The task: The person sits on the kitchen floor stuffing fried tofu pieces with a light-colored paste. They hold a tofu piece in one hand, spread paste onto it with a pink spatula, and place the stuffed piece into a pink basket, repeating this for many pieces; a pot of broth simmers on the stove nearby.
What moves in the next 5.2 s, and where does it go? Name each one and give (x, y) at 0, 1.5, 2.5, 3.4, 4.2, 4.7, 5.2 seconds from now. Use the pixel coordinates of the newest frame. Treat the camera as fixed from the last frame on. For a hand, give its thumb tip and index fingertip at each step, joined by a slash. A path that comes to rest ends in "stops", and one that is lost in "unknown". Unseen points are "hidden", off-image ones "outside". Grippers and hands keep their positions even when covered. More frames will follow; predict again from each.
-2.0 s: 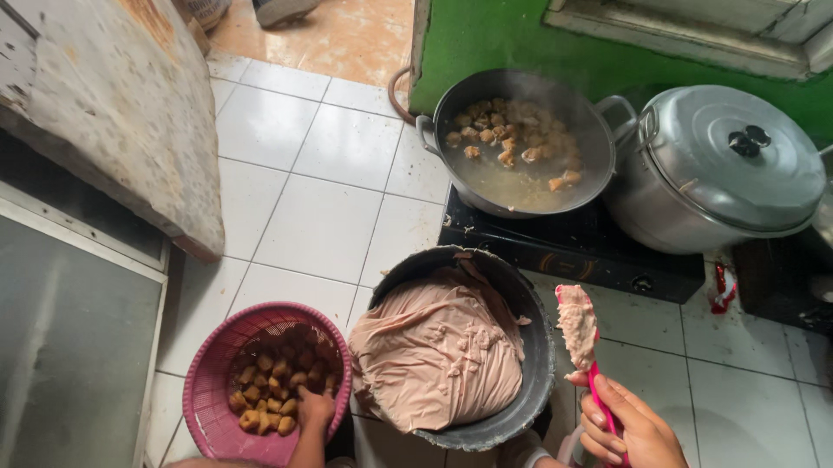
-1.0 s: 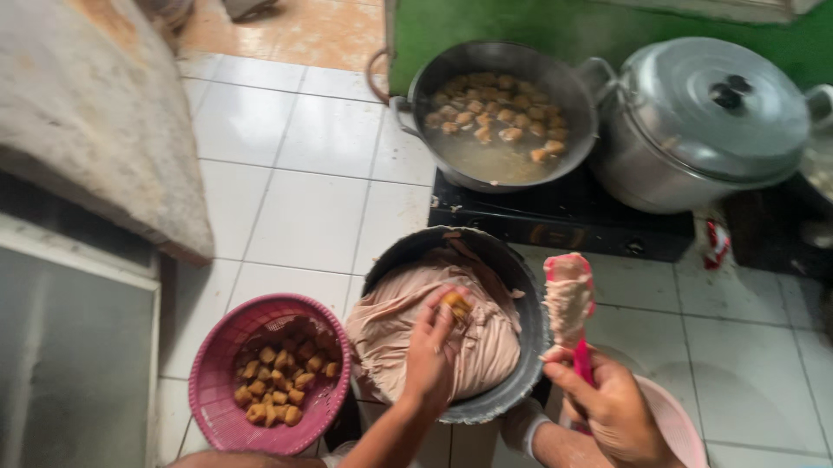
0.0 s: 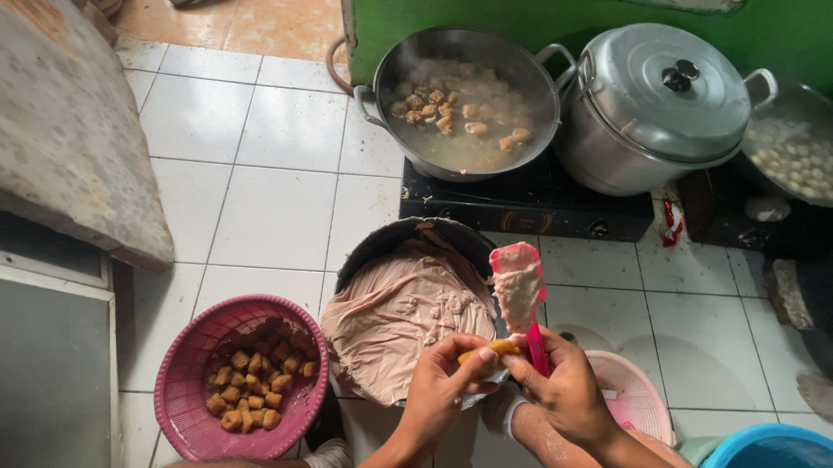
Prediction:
pink spatula: (528, 316) (495, 332) (538, 294) (451, 273) (483, 280) (507, 308) (517, 310)
fried tofu piece: (491, 350) (424, 319) hidden hidden hidden hidden hidden
fried tofu piece: hidden hidden hidden hidden (420, 299) (480, 351) (481, 350)
left hand: (482, 350)/(488, 346) (434, 327)/(387, 278) (333, 257)/(312, 241) (299, 368)/(281, 369) (412, 302)/(415, 292) (478, 362)/(481, 325) (472, 358)/(483, 342)
right hand: (513, 358)/(509, 352) (517, 351)/(513, 342) (553, 312)/(537, 317) (444, 265)/(441, 263) (492, 307)/(490, 316) (496, 359)/(495, 349) (505, 358)/(497, 350)

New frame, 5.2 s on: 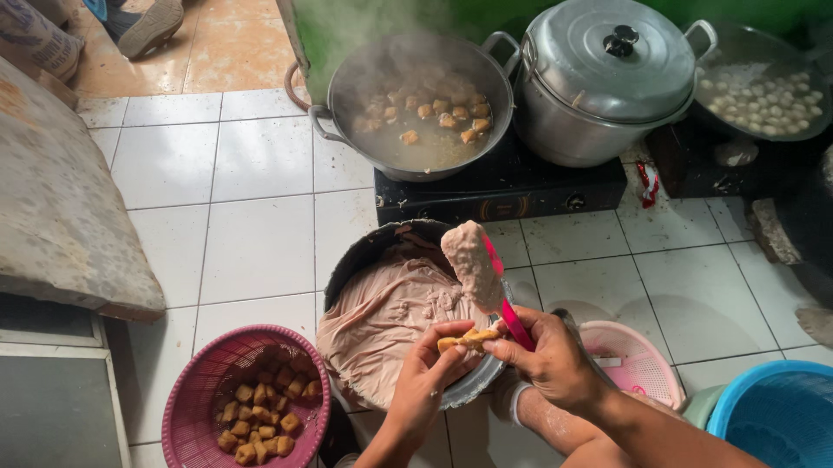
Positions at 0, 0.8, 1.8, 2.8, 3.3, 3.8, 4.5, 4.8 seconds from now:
pink spatula: (495, 294) (500, 292) (500, 316) (560, 285) (565, 268) (568, 256) (540, 275) (525, 286)
fried tofu piece: (467, 339) (403, 317) (413, 322) hidden hidden hidden hidden hidden
fried tofu piece: hidden hidden hidden hidden hidden hidden (476, 318) (490, 342)
left hand: (459, 349)/(469, 331) (410, 320)/(416, 314) (409, 326)/(399, 284) (340, 229)/(304, 216) (321, 390)/(274, 393) (319, 371)/(303, 379) (471, 323)/(461, 315) (477, 346)/(467, 326)
right hand: (490, 343)/(482, 336) (525, 313)/(521, 293) (524, 335)/(527, 314) (587, 301)/(558, 322) (575, 300)/(557, 286) (574, 284)/(558, 271) (514, 327)/(527, 307) (509, 338)/(509, 325)

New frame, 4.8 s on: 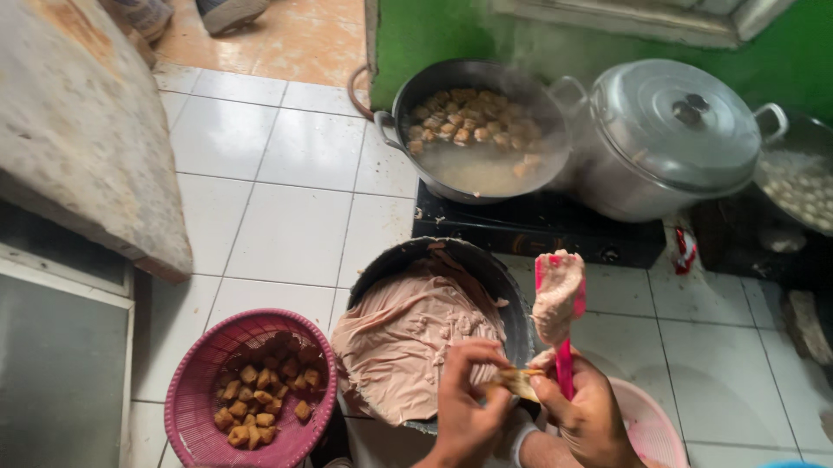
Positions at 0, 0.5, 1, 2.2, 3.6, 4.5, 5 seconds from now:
pink spatula: (561, 331) (544, 339) (521, 356) (563, 330) (491, 324) (527, 336) (528, 334)
fried tofu piece: (518, 381) (492, 349) (484, 363) (425, 347) hidden hidden hidden
left hand: (507, 382)/(502, 360) (482, 352)/(479, 355) (485, 383)/(463, 320) (432, 335)/(436, 332) (310, 403)/(298, 407) (312, 395)/(302, 407) (413, 327)/(410, 317)
right hand: (536, 381)/(537, 367) (536, 378)/(530, 368) (538, 379)/(530, 366) (579, 365)/(562, 363) (486, 318)/(486, 318) (541, 353)/(533, 355) (517, 369)/(519, 372)

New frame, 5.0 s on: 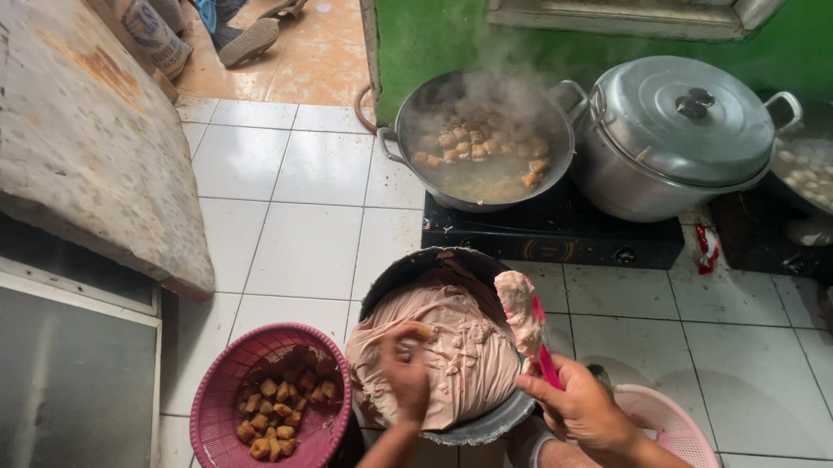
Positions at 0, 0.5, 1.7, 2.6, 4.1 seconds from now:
pink spatula: (535, 339) (554, 336) (543, 343) (532, 340) (568, 328)
fried tofu piece: (422, 334) (517, 387) (482, 343) (447, 347) hidden
left hand: (420, 336)/(418, 327) (509, 389)/(504, 361) (479, 373)/(471, 321) (460, 356)/(445, 325) (359, 381)/(332, 372)
right hand: (524, 375)/(528, 378) (537, 381)/(537, 373) (564, 365)/(567, 344) (566, 368)/(554, 371) (588, 349)/(556, 353)

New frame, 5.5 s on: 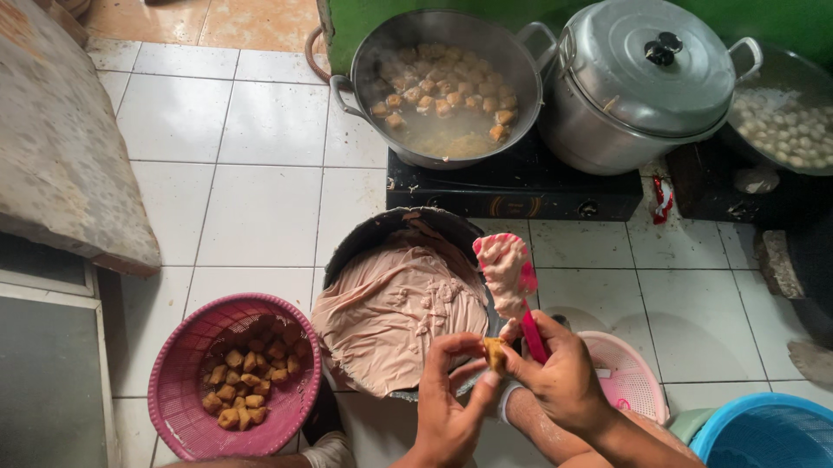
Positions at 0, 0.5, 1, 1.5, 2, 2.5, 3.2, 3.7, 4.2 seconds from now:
pink spatula: (519, 304) (511, 301) (484, 315) (504, 310) (509, 306) (537, 285) (516, 282) (471, 275) (451, 272)
fried tofu piece: (495, 352) (483, 360) (463, 337) (440, 331) (396, 308) (431, 207) hidden hidden hidden
left hand: (495, 372)/(479, 339) (482, 359)/(485, 347) (460, 336)/(452, 315) (443, 353)/(409, 277) (413, 321)/(374, 268) (442, 215)/(398, 203) (293, 352)/(249, 352) (310, 363)/(249, 362) (293, 367)/(275, 377)
right hand: (503, 350)/(506, 337) (502, 346)/(504, 338) (513, 348)/(494, 362) (524, 332)/(521, 326) (534, 329)/(537, 317) (558, 312)/(550, 317) (530, 305)/(525, 297) (471, 272)/(471, 270) (448, 263)/(441, 269)

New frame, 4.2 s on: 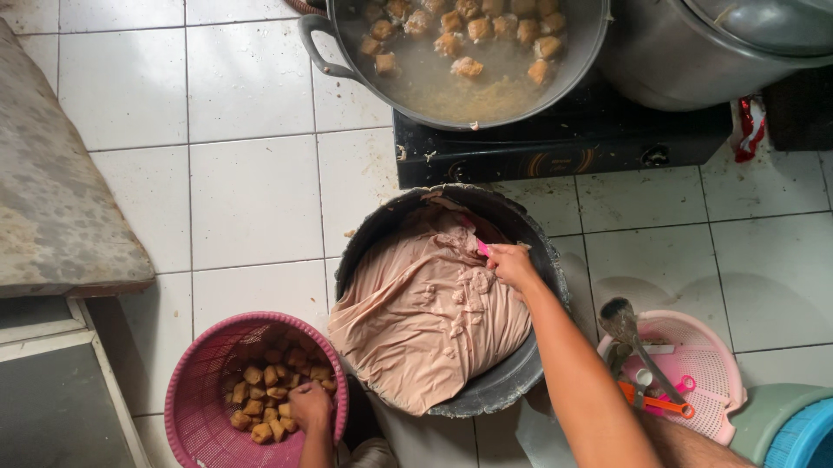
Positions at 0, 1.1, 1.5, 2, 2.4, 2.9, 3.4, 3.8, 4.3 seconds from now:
pink spatula: (483, 248) (549, 304) (555, 312) (587, 307) (557, 327) (598, 301) (588, 314) (545, 353) (555, 311)
fried tofu piece: hidden (515, 352) (506, 348) (545, 374) (453, 328) (491, 368) (457, 341) (475, 346) (437, 311)
left hand: (317, 365)/(301, 374) (513, 339)/(505, 327) (502, 345)/(507, 335) (549, 385)/(549, 364) (465, 327)/(466, 315) (484, 407)/(484, 323) (471, 366)/(453, 331) (458, 361)/(455, 350) (450, 335)/(440, 308)
right hand: (480, 238)/(471, 245) (540, 364)/(549, 353) (537, 384)/(546, 355) (568, 379)/(571, 345) (595, 354)/(570, 361) (632, 338)/(640, 311) (623, 349)/(638, 331) (596, 388)/(598, 359) (592, 331)/(578, 359)

